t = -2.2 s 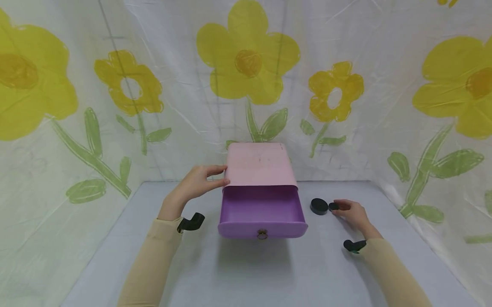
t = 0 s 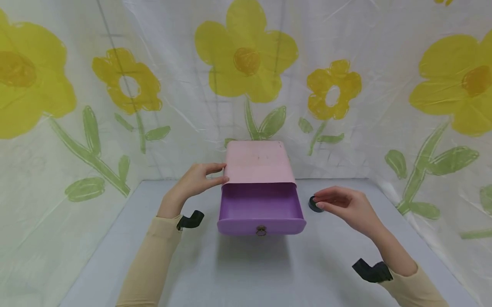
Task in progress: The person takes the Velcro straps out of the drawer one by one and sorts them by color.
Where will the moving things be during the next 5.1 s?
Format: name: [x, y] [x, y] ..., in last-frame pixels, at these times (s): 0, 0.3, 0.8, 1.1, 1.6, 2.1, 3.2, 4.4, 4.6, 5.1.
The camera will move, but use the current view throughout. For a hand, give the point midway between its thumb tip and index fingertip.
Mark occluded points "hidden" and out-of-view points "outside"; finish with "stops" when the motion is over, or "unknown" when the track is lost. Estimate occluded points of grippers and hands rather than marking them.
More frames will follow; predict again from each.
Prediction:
purple drawer: [261, 221] [261, 221] [261, 221] [261, 221] [261, 221] [261, 220] [260, 202] [259, 190] stops
right hand: [315, 202] [308, 210] [286, 227] [275, 236] [265, 242] [260, 242] [257, 216] [256, 201] stops

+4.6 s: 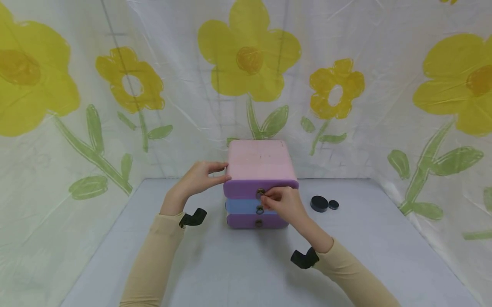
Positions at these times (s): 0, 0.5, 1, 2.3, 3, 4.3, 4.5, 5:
blue drawer: [260, 206] [260, 206] [260, 206] [259, 206] [259, 209] [260, 221] stops
right hand: [258, 200] [259, 199] [264, 208] [255, 217] [255, 222] [258, 238] [258, 240] [259, 244]

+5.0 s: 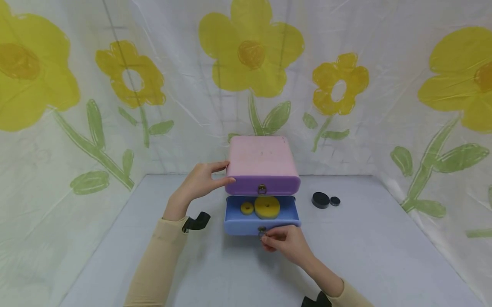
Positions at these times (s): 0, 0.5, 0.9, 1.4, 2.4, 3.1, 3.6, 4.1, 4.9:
right hand: [260, 240] [260, 245] [261, 249] [261, 251] [261, 255] [261, 256] [269, 258] [281, 246] [277, 217]

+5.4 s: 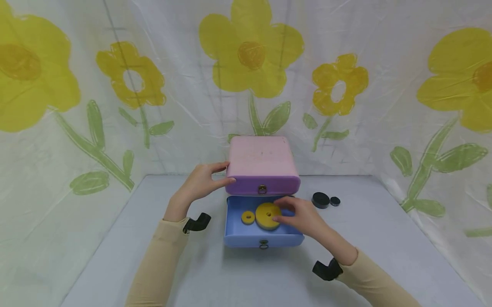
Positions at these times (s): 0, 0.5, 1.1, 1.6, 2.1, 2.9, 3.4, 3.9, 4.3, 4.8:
large yellow Velcro roll: [268, 215] [268, 215] [268, 215] [269, 215] [268, 217] [271, 219] [276, 216] [284, 214] [291, 211] [301, 208]
right hand: [270, 212] [266, 213] [262, 214] [262, 217] [264, 219] [266, 220] [271, 218] [278, 215] [286, 212] [296, 208]

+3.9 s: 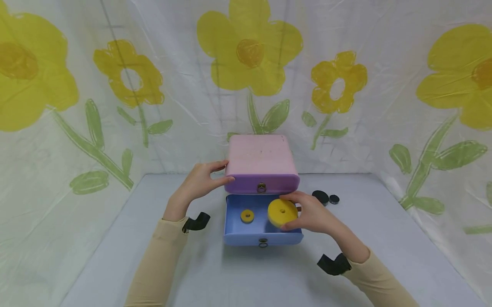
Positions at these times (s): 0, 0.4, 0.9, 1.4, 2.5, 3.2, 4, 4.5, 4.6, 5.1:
large yellow Velcro roll: [282, 212] [289, 210] [300, 207] [311, 207] [323, 210] [324, 213] stops
right hand: [277, 213] [285, 211] [294, 207] [305, 206] [317, 210] [319, 213] stops

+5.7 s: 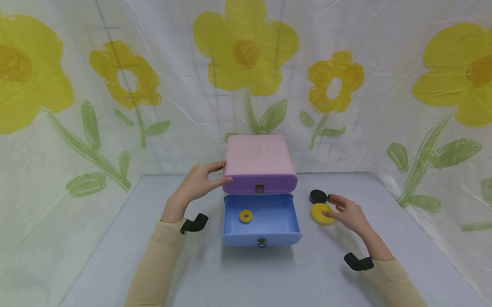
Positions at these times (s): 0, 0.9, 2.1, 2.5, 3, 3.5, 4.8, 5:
right hand: [323, 204] [311, 202] [271, 209] [258, 212] [248, 215] [244, 217] [246, 218] [248, 218]

